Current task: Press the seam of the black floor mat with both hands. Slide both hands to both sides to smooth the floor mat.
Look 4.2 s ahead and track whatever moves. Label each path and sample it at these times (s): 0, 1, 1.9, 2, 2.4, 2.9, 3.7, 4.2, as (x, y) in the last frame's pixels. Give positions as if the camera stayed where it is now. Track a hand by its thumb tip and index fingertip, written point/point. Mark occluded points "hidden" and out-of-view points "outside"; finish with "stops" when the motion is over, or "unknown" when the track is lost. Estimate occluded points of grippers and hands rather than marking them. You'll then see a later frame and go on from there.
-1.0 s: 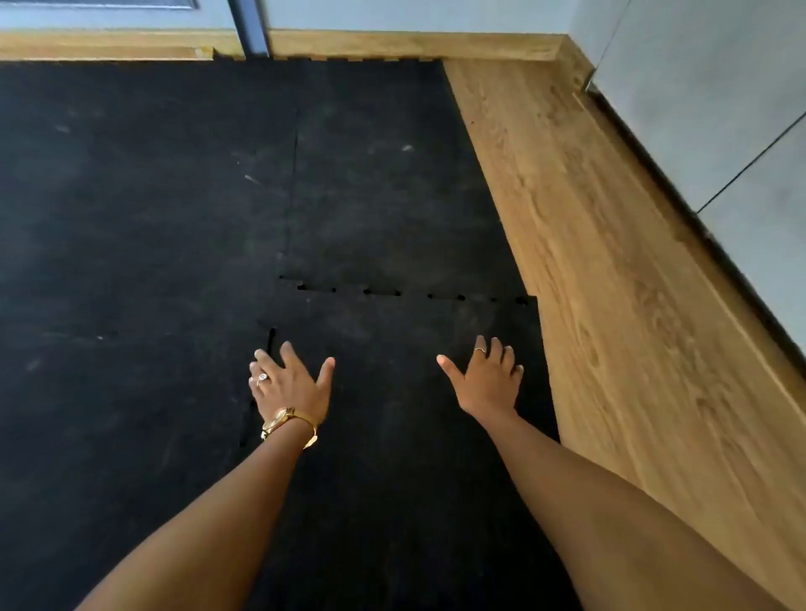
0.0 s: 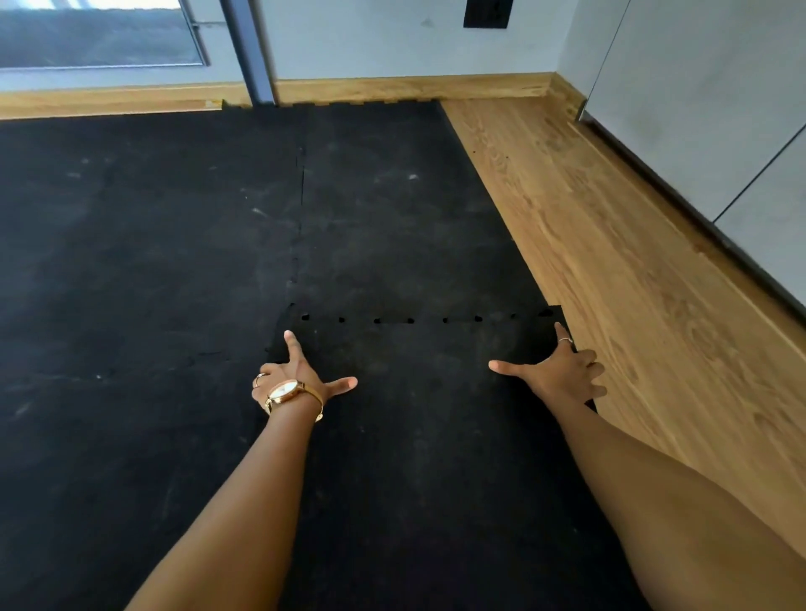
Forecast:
left hand: (355, 381)/(282, 331) (351, 413)/(285, 358) (394, 414)/(362, 323) (392, 415)/(364, 322) (396, 418)/(367, 331) (386, 428)/(376, 328) (492, 416)/(504, 331) (350, 443)/(315, 339)
right hand: (490, 365)/(562, 329) (509, 359)/(563, 324) (398, 385)/(419, 317) (400, 383)/(420, 317) (404, 384)/(423, 321) (428, 386)/(451, 322) (524, 407)/(525, 321) (368, 455)/(358, 349)

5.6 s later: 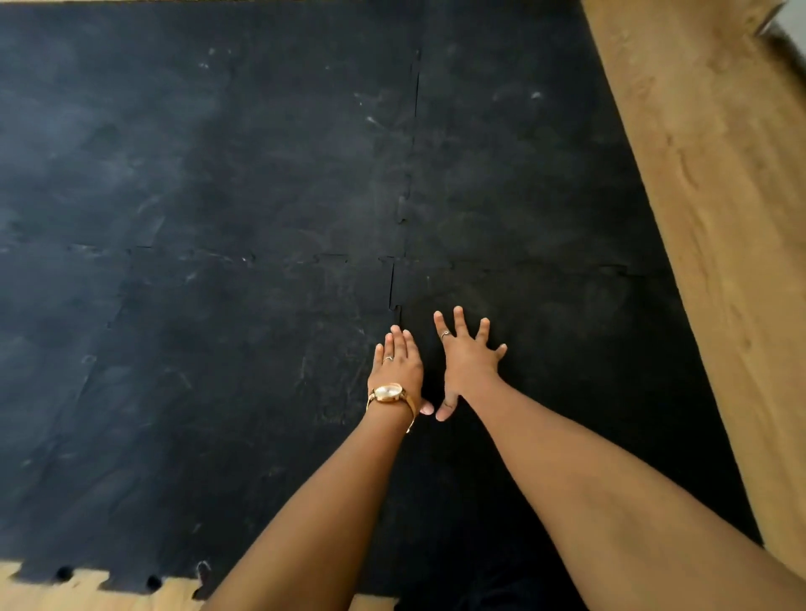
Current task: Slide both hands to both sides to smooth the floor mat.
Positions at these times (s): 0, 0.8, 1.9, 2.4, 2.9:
black interlocking floor mat tile: (544, 403) (545, 418) (547, 425) (535, 415) (522, 403)
left hand: (429, 406)/(403, 326) (433, 464)/(407, 413) (448, 467)/(417, 429) (454, 341)/(424, 303) (530, 312)/(492, 279)
right hand: (439, 413)/(442, 311) (444, 474)/(437, 393) (466, 448)/(463, 407) (476, 368)/(489, 330) (520, 382)/(566, 301)

